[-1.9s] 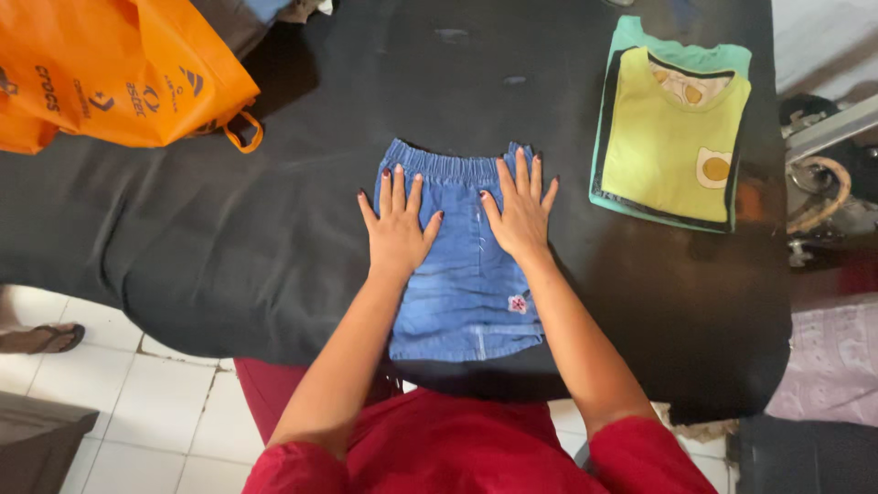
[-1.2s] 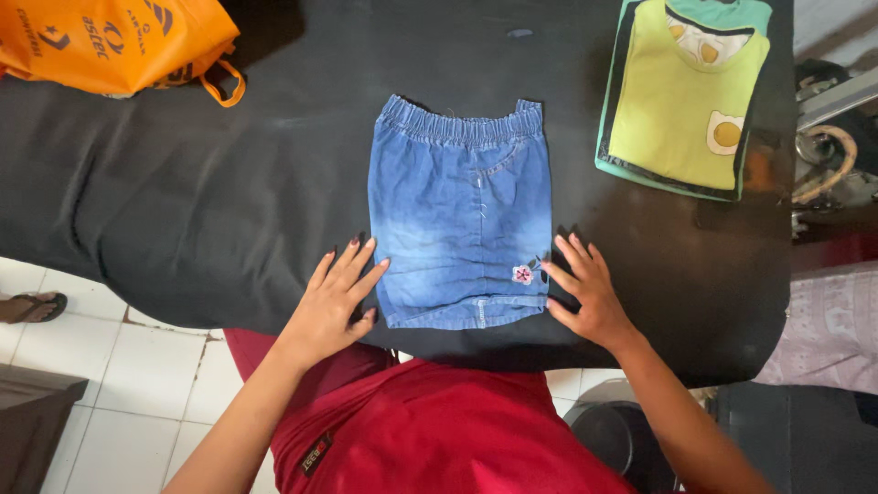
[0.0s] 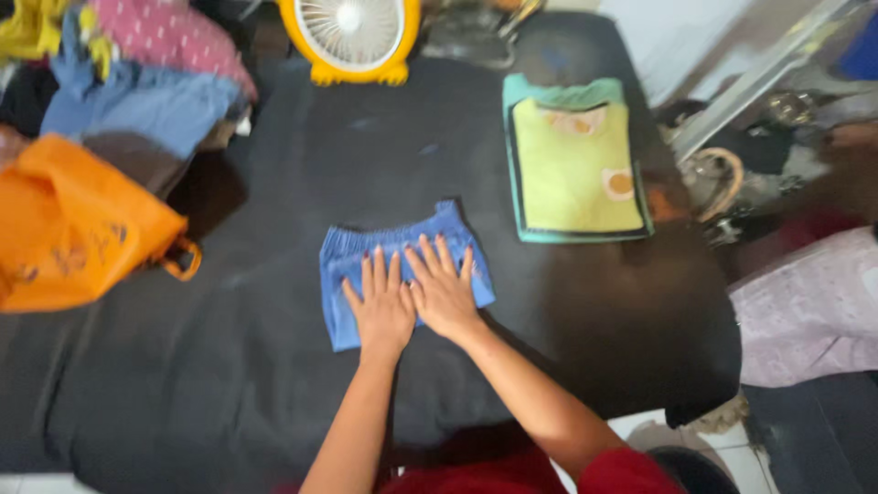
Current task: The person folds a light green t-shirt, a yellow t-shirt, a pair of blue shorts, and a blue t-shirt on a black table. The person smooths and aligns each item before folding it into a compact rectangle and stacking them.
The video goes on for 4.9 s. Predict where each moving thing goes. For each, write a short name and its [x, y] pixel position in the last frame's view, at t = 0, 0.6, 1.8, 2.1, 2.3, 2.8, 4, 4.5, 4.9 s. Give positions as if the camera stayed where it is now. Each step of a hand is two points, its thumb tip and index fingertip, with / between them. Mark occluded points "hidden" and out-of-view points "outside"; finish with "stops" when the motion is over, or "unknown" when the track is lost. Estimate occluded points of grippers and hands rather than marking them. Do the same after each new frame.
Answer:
blue denim shorts with flower: [405, 274] [404, 271] [420, 284] [420, 284] [420, 284] [420, 284] [420, 284] [452, 288] [451, 293]
left hand: [407, 284]/[394, 252] [375, 281]/[349, 254] unknown
right hand: [411, 284]/[409, 248] [423, 277]/[437, 240] [450, 281]/[463, 246] [459, 279]/[479, 245] [463, 277]/[484, 246] [462, 274]/[486, 239] [479, 279]/[498, 243] [502, 282]/[518, 266] [502, 279]/[517, 265]

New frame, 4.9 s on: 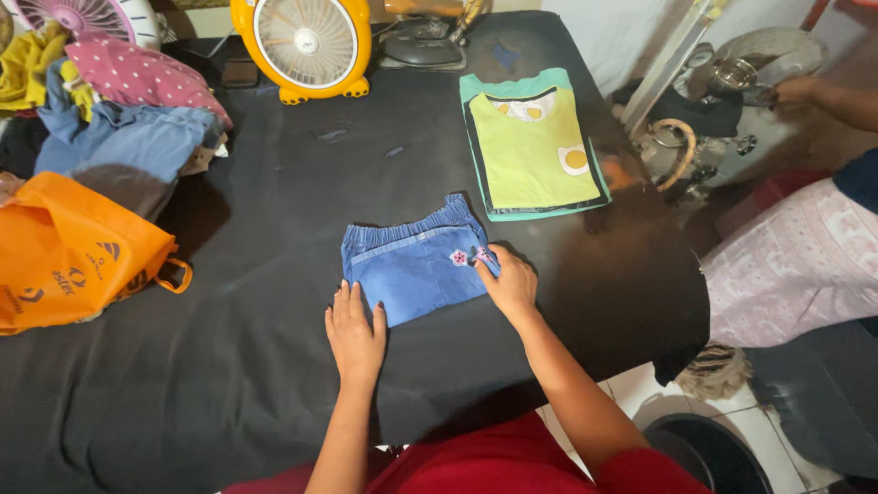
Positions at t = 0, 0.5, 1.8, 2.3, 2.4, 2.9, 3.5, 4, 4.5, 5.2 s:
blue denim shorts with flower: [416, 265] [404, 299] [394, 297] [396, 296] [396, 298] stops
left hand: [379, 306]/[353, 284] [318, 302]/[303, 283] [476, 328]/[447, 283] [467, 327]/[445, 284] [468, 328]/[445, 284] [368, 294]/[338, 266] [365, 300]/[336, 273] stops
right hand: [477, 261]/[490, 247] [482, 342]/[480, 332] [478, 285]/[476, 286] [459, 309]/[464, 275] [461, 307]/[467, 273] [467, 306]/[471, 273] [470, 309]/[471, 278] [463, 312]/[465, 279] [459, 296]/[470, 264] [444, 292]/[460, 257]

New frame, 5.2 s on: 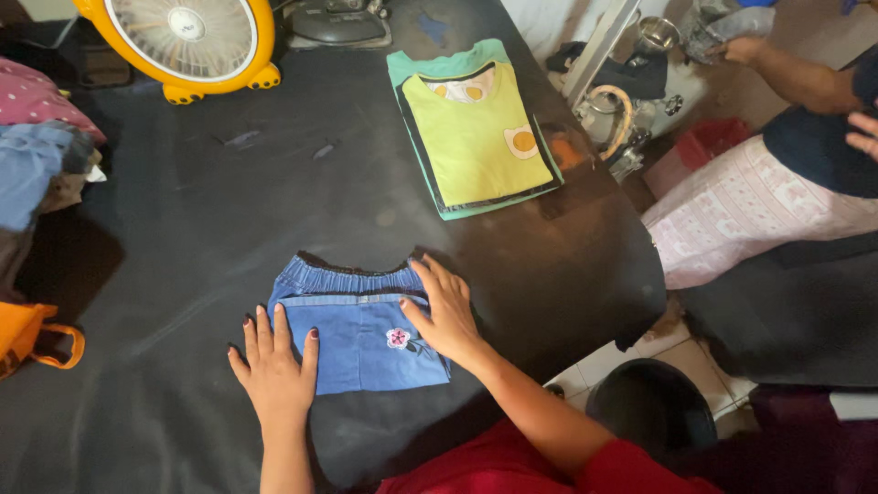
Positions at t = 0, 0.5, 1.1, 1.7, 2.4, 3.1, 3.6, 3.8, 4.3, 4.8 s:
blue denim shorts with flower: [357, 327] [357, 327] [357, 327] [357, 327] [357, 327] [357, 327] [357, 325] [357, 324] [448, 180] [455, 60]
right hand: [404, 305]/[415, 264] [396, 303]/[404, 263] [396, 302]/[403, 264] [398, 301]/[404, 263] [398, 300]/[404, 263] [439, 323]/[454, 283] [414, 318]/[410, 298] [411, 307]/[401, 303] [467, 138]/[460, 114] [500, 121]/[484, 104]

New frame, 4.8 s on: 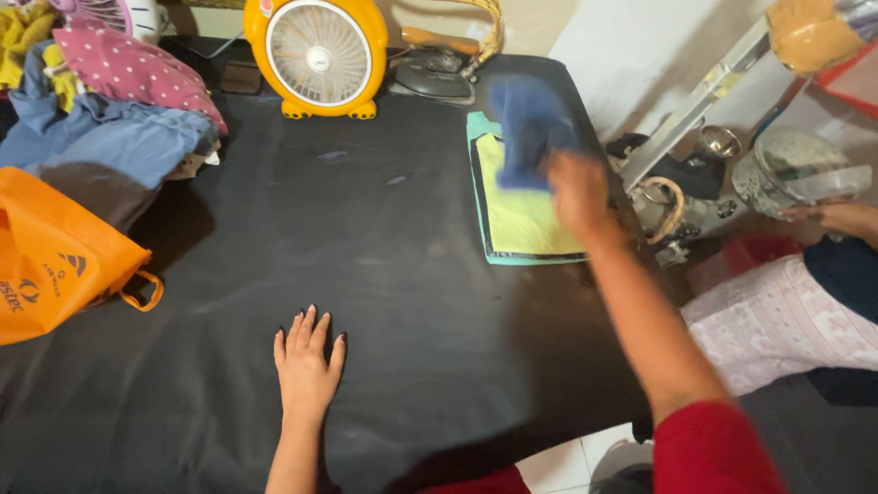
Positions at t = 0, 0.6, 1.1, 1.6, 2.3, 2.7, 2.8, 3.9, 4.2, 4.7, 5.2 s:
blue denim shorts with flower: [531, 130] [532, 188] stops
orange tote bag: [58, 258] [58, 258] [58, 258] [58, 258] [58, 258] outside outside outside stops
blue t-shirt: [123, 158] [123, 158] [123, 158] [123, 158] [123, 158] [123, 158] [123, 158] [126, 152] [191, 191] [213, 231] [362, 311]
left hand: [340, 337]/[323, 314] [338, 339]/[320, 319] [336, 339]/[319, 318] [341, 332]/[323, 309] [292, 317]/[275, 286] [56, 297]/[5, 283] [42, 333]/outside [158, 187]/[156, 176] [238, 271]/[231, 252] [267, 331]/[259, 309] [463, 401]/[462, 395]
right hand: [559, 190]/[547, 172] [549, 253]/[537, 227] [494, 257]/[514, 226] [474, 280]/[502, 245] [350, 364]/[342, 325] [331, 350]/[329, 311] [331, 350]/[329, 311] [237, 282]/[241, 245] [242, 280]/[246, 238] [286, 301]/[290, 260] [483, 313]/[481, 305]

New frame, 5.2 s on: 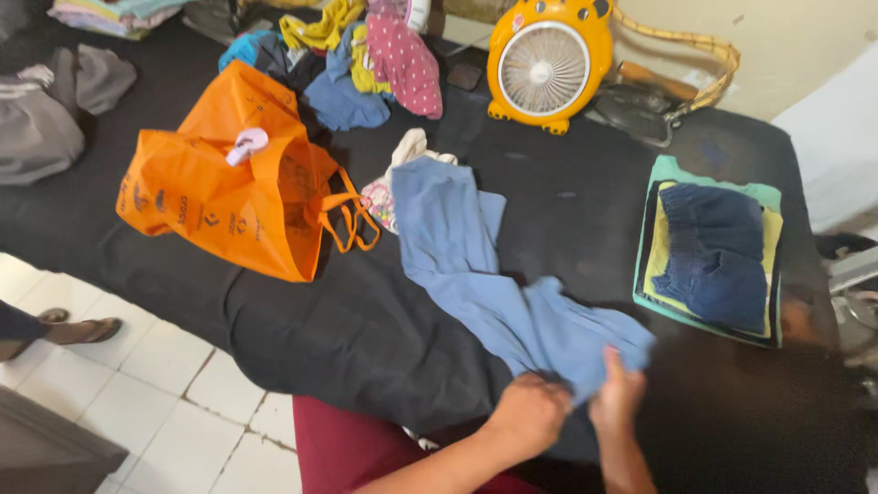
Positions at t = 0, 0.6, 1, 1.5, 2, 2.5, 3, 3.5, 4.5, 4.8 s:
blue t-shirt: [501, 295] [546, 327] [546, 327] [546, 327] [546, 327] [546, 327] [546, 327] [557, 340] [458, 354] [441, 431]
white and pink cartoon shirt: [398, 172] [398, 172] [398, 172] [412, 174] [433, 253] [470, 234] [351, 107] stops
left hand: [563, 413]/[562, 408] [550, 377]/[559, 347] [469, 286]/[468, 251] [423, 225]/[395, 192] [429, 298]/[423, 298] [427, 193]/[433, 188] [482, 249]/[454, 202] [468, 293]/[463, 280] [343, 375]/[334, 349] [283, 342]/[289, 298]
right hand: [608, 346]/[607, 338] [738, 403]/[735, 386] [529, 341]/[543, 311] [529, 335]/[543, 308] [529, 334]/[541, 308] [527, 333]/[539, 306] [524, 335]/[537, 309] [522, 341]/[536, 313] [573, 487]/[570, 466] [652, 415]/[645, 410]

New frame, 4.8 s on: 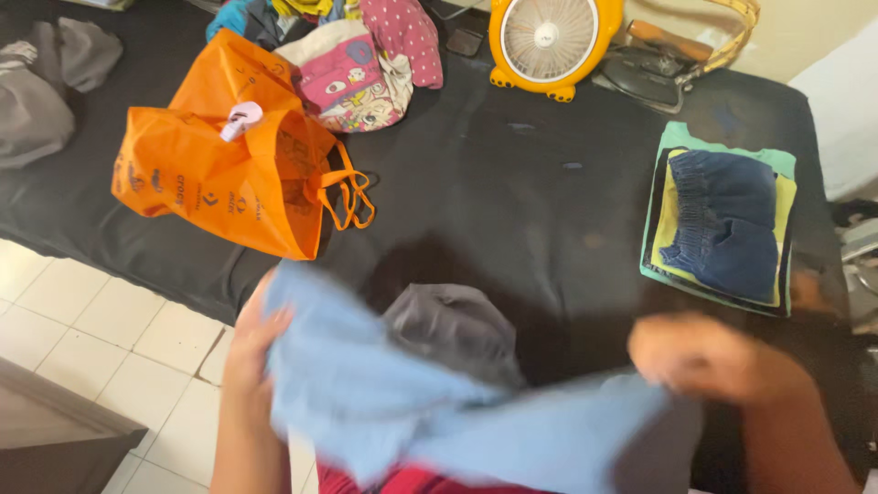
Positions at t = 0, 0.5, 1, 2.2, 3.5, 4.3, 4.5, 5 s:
blue t-shirt: [453, 405] [411, 225] [434, 230] [443, 261] [468, 255] stops
left hand: [290, 320]/[294, 276] [175, 169]/[156, 150] [393, 290]/[384, 263] [237, 350]/[212, 339] [315, 324]/[289, 304] [435, 287]/[418, 259] stops
right hand: [662, 385]/[655, 380] [677, 206]/[666, 185] [559, 274]/[558, 259] [668, 317]/[657, 306] [646, 307]/[659, 286] [539, 277]/[556, 251] [538, 277]/[553, 252] unknown

